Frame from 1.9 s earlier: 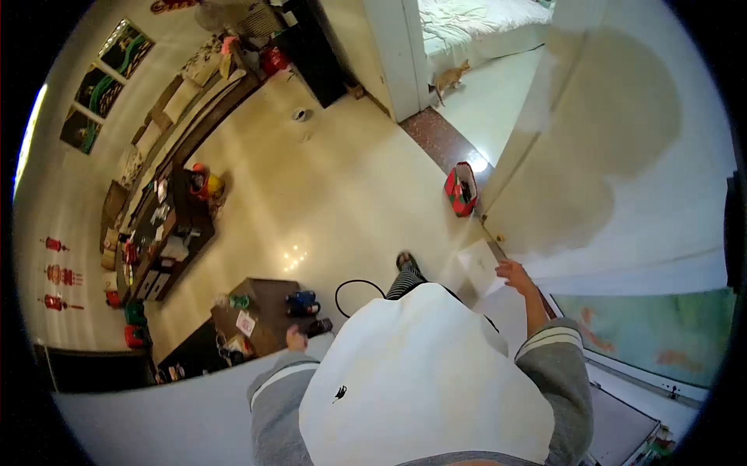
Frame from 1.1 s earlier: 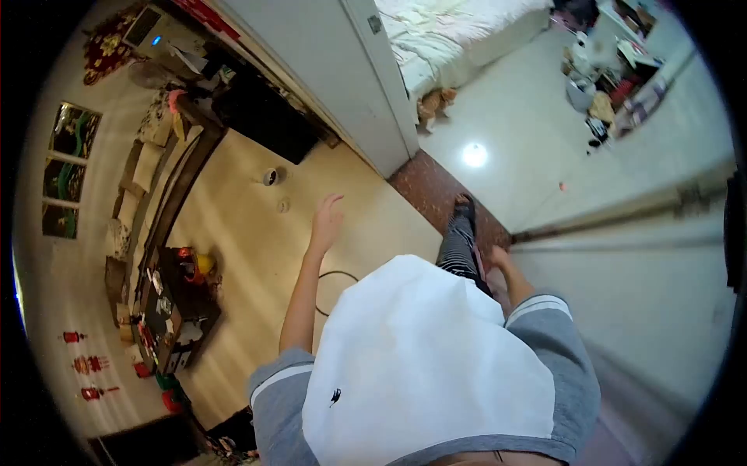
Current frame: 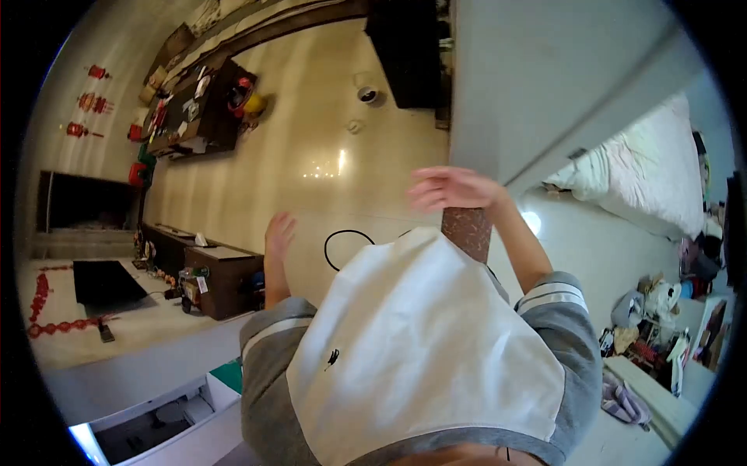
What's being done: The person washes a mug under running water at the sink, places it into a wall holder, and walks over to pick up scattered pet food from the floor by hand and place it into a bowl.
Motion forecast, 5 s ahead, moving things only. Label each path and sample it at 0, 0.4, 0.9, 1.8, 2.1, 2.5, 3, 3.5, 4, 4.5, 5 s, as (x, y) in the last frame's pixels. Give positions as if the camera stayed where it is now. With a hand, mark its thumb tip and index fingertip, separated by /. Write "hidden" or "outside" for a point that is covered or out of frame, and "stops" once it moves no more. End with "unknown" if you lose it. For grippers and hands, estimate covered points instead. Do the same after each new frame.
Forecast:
left hand: (284, 226)/(286, 218) (262, 255)/(260, 249) (264, 135)/(267, 122) (325, 76)/(327, 66) (314, 85)/(324, 66) (313, 84)/(317, 67) (313, 83)/(313, 71) (314, 77)/(313, 68) (343, 89)/(342, 85) (363, 110)/(366, 107) (367, 110)/(369, 109)
right hand: (447, 176)/(410, 176) (419, 193)/(420, 190) (415, 152)/(417, 149) (393, 134)/(394, 131) (393, 137)/(394, 134) (395, 138)/(395, 138) (376, 109)/(376, 108) (373, 95)/(374, 93) (385, 109)/(387, 107) (387, 112)/(388, 111) (388, 115)/(390, 114)

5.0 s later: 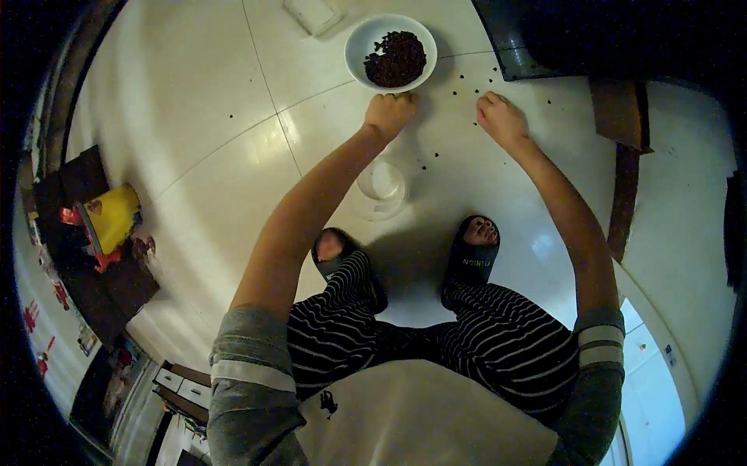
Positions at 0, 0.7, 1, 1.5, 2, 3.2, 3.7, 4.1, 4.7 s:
dark pet food pellet: (408, 99) (408, 99) (408, 99) (408, 99) (405, 101) (362, 112) (377, 65) hidden hidden
left hand: (400, 107)/(404, 100) (392, 106)/(396, 96) (384, 114)/(398, 95) (386, 113)/(388, 100) (401, 111)/(401, 105) (363, 123)/(364, 116) (376, 72)/(377, 61) (359, 89)/(359, 78) (329, 95)/(330, 86)
right hand: (483, 111)/(481, 105) (477, 91)/(476, 83) (424, 64)/(420, 49) (492, 104)/(489, 92) (482, 98)/(480, 87) (437, 79)/(437, 67) (492, 113)/(490, 104) (441, 161)/(437, 153) (447, 143)/(446, 139)

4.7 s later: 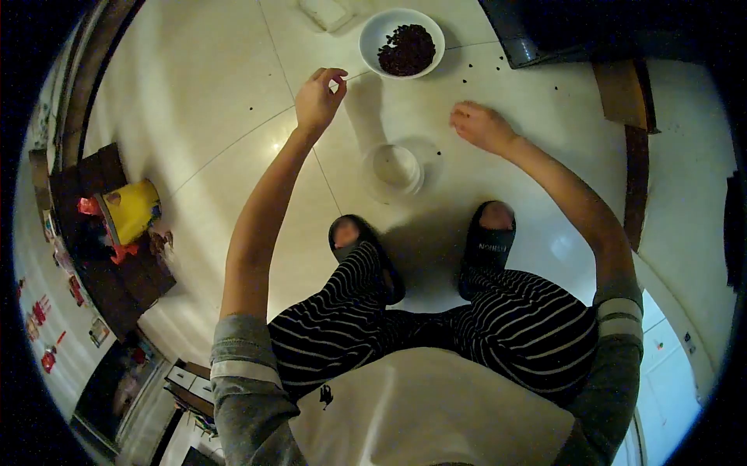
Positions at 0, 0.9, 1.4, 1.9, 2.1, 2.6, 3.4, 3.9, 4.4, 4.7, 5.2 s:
dark pet food pellet: (251, 108) (251, 108) (251, 108) (251, 108) (251, 108) (251, 108) (252, 107) (368, 28) hidden hidden hidden
dark pet food pellet: (439, 153) (439, 153) (435, 155) (429, 27) hidden hidden hidden hidden hidden hidden hidden
dark pet food pellet: (470, 65) (470, 65) (470, 65) (470, 65) (470, 65) (470, 65) (470, 65) (468, 66) (426, 17) hidden hidden
left hand: (344, 83)/(344, 75) (344, 92)/(345, 85) (333, 109)/(334, 102) (330, 116)/(332, 109) (317, 129)/(318, 123) (257, 143)/(256, 137) (251, 109)/(249, 110) (362, 36)/(361, 26) (321, 87)/(319, 74) (317, 101)/(317, 90) (326, 107)/(327, 98)
right hand: (458, 127)/(457, 123) (455, 94)/(452, 86) (444, 160)/(444, 157) (425, 32)/(431, 26) (398, 29)/(395, 19) (492, 76)/(490, 66) (495, 82)/(493, 71) (470, 68)/(469, 65) (427, 24)/(427, 19) (426, 29)/(421, 21) (463, 82)/(462, 74)

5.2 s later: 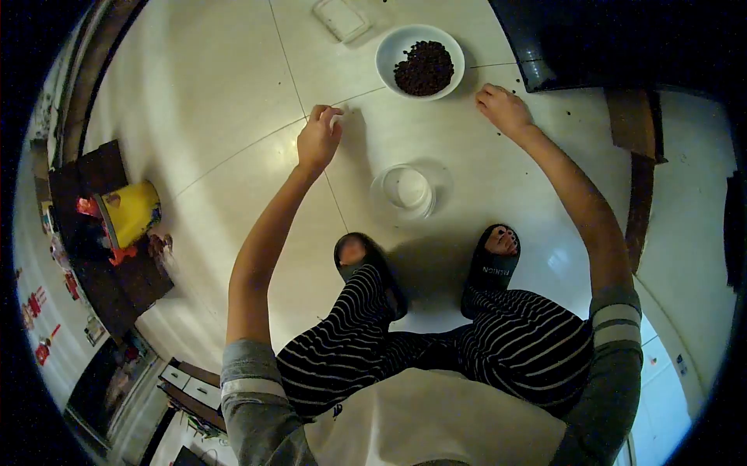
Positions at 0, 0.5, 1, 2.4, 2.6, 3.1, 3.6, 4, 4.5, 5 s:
dark pet food pellet: (479, 100) (448, 47) hidden hidden hidden hidden hidden hidden hidden hidden
left hand: (338, 124)/(340, 115) (337, 130)/(338, 120) (332, 134)/(334, 125) (322, 151)/(326, 142) (323, 155)/(325, 144) (337, 146)/(339, 137) (333, 148)/(337, 138) (324, 156)/(325, 147) (340, 139)/(345, 129) (322, 152)/(326, 143)
right hand: (479, 105)/(478, 96) (456, 57)/(448, 48) (510, 68)/(504, 55) (423, 63)/(425, 50) (436, 74)/(439, 61) (517, 92)/(515, 83) (513, 87)/(513, 82) (424, 59)/(430, 48) (559, 115)/(564, 108) (568, 113)/(571, 112)

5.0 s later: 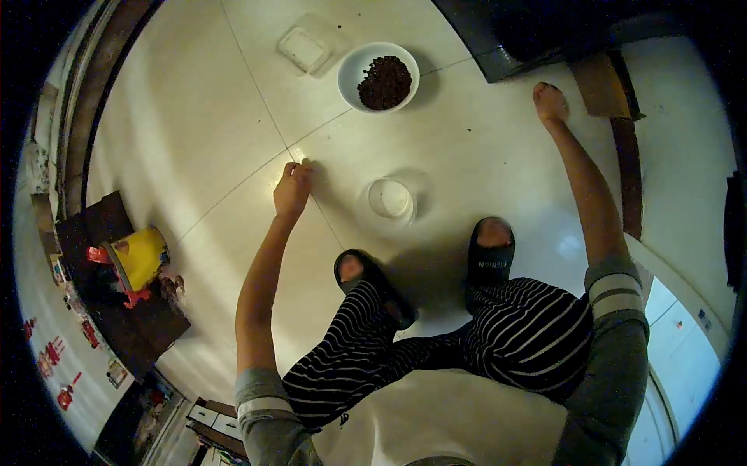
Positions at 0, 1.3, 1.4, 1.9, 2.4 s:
dark pet food pellet: (340, 26) (340, 26) (340, 26) (347, 23) (355, 21)
left hand: (306, 178)/(308, 169) (306, 145)/(307, 138) (308, 106)/(309, 98) (338, 26)/(336, 24) (355, 22)/(354, 18)
right hand: (534, 94)/(538, 92) (474, 121)/(468, 110) (492, 146)/(487, 136) (537, 226)/(534, 220) (551, 243)/(548, 238)

